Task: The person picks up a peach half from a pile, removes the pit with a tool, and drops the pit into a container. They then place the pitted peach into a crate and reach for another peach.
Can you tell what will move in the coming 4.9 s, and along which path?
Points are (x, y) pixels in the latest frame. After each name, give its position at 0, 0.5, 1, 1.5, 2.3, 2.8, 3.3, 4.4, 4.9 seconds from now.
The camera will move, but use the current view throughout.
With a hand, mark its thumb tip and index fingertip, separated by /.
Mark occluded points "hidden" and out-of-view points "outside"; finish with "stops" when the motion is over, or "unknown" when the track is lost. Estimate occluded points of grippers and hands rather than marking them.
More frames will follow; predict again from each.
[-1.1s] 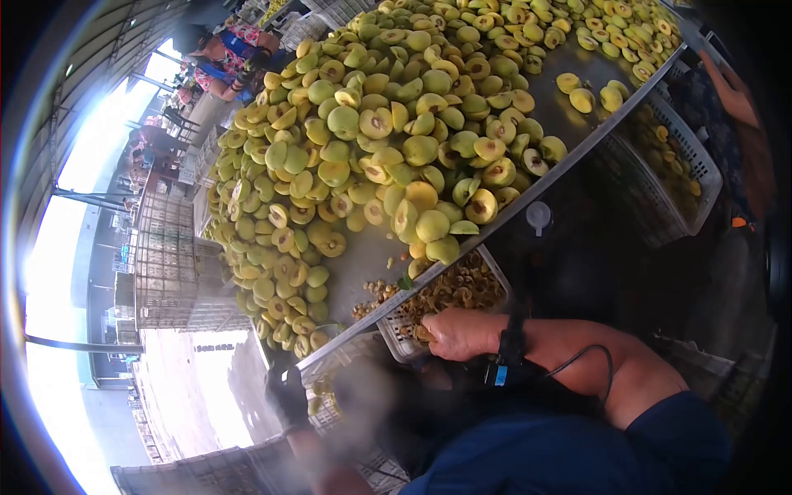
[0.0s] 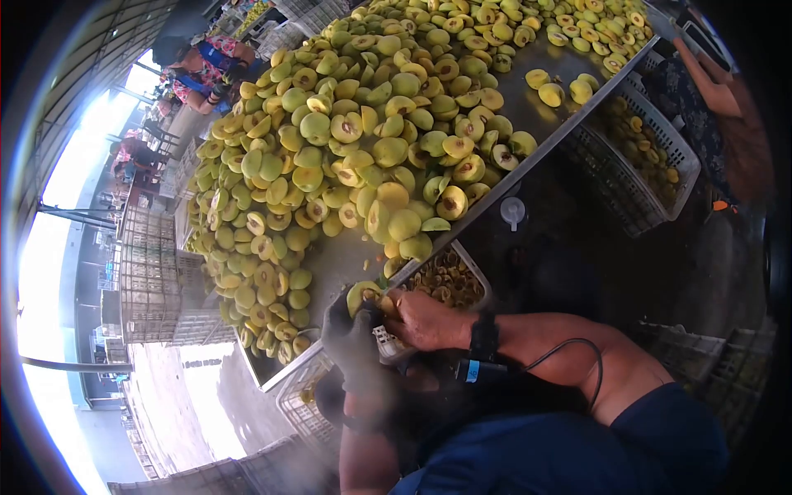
pitting tool: (385, 304) (385, 322) (384, 337) (384, 352) (385, 325) (380, 303) (384, 314) (386, 334) (407, 336)
yellow-green peach half: (363, 296) (362, 313) (369, 320) (370, 330) hidden hidden hidden hidden hidden
yellow-green peach half: (255, 223) (255, 223) (255, 223) (255, 223) (253, 221) (330, 271) (360, 304) (374, 317) hidden
left hand: (361, 310)/(349, 292) (353, 309)/(350, 298) (349, 317)/(363, 308) (359, 323)/(366, 318) (275, 238)/(255, 234) (332, 280)/(321, 259) (361, 315)/(350, 291) (361, 308)/(370, 299) (279, 362)/(275, 361)
right hand: (386, 325)/(386, 314) (387, 345)/(391, 346) (387, 361)/(407, 367) (390, 379)/(414, 376) (381, 343)/(382, 339) (377, 320)/(379, 315) (385, 339)/(385, 341) (390, 358)/(407, 362) (407, 359)/(418, 365)

